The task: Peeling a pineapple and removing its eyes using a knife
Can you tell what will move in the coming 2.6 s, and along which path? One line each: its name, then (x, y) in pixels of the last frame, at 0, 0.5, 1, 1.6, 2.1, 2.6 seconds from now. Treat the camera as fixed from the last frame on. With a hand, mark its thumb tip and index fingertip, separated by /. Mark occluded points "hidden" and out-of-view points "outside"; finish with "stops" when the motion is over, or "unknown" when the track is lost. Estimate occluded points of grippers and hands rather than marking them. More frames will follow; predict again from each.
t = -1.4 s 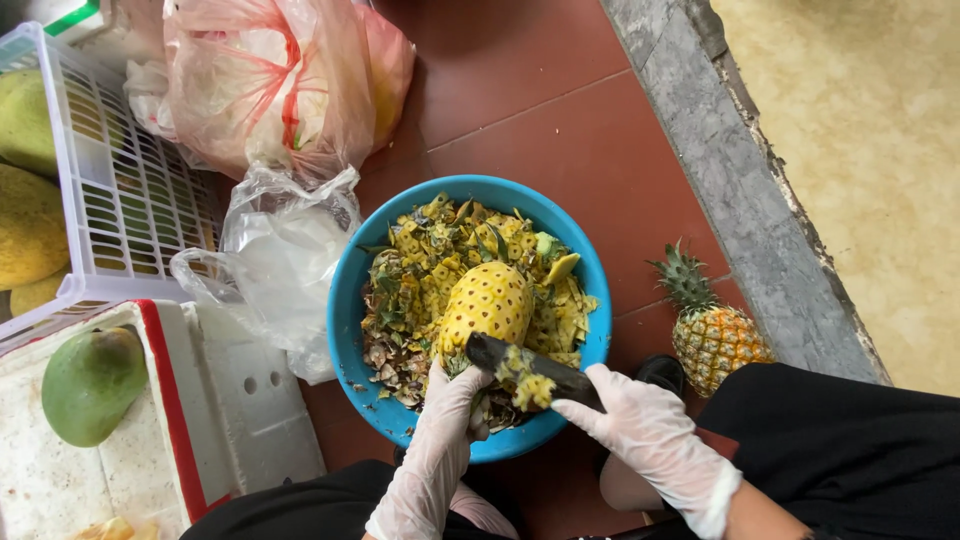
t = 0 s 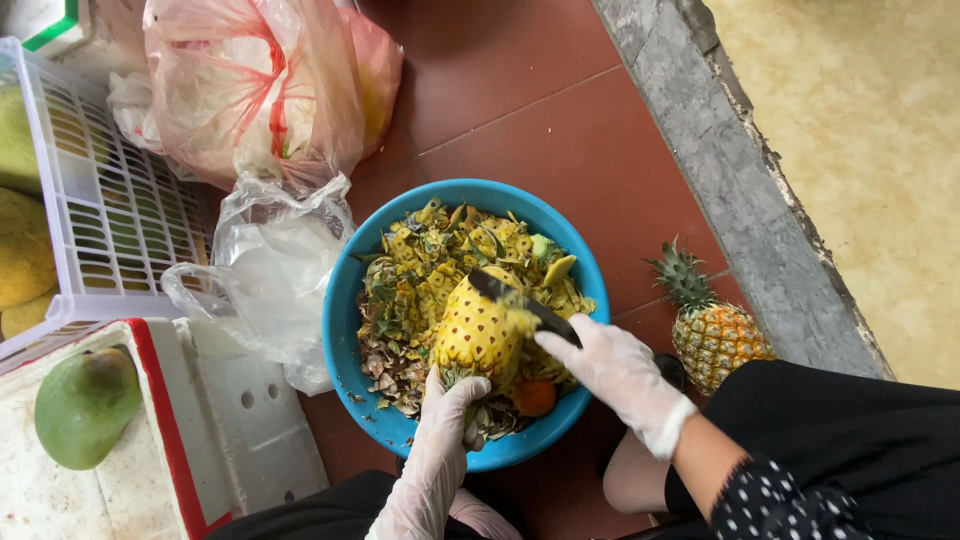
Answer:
dark-bladed knife: (531, 309) (528, 296) (526, 297) (553, 328) (525, 312) (527, 324)
left hand: (476, 386)/(464, 360) (471, 393)/(459, 360) (471, 402)/(451, 357) (466, 377)/(468, 384) stops
right hand: (543, 340)/(573, 347) (536, 318)/(567, 336) (543, 323)/(572, 340) (578, 366)/(599, 382) (535, 341)/(571, 347) (541, 363)/(563, 349)

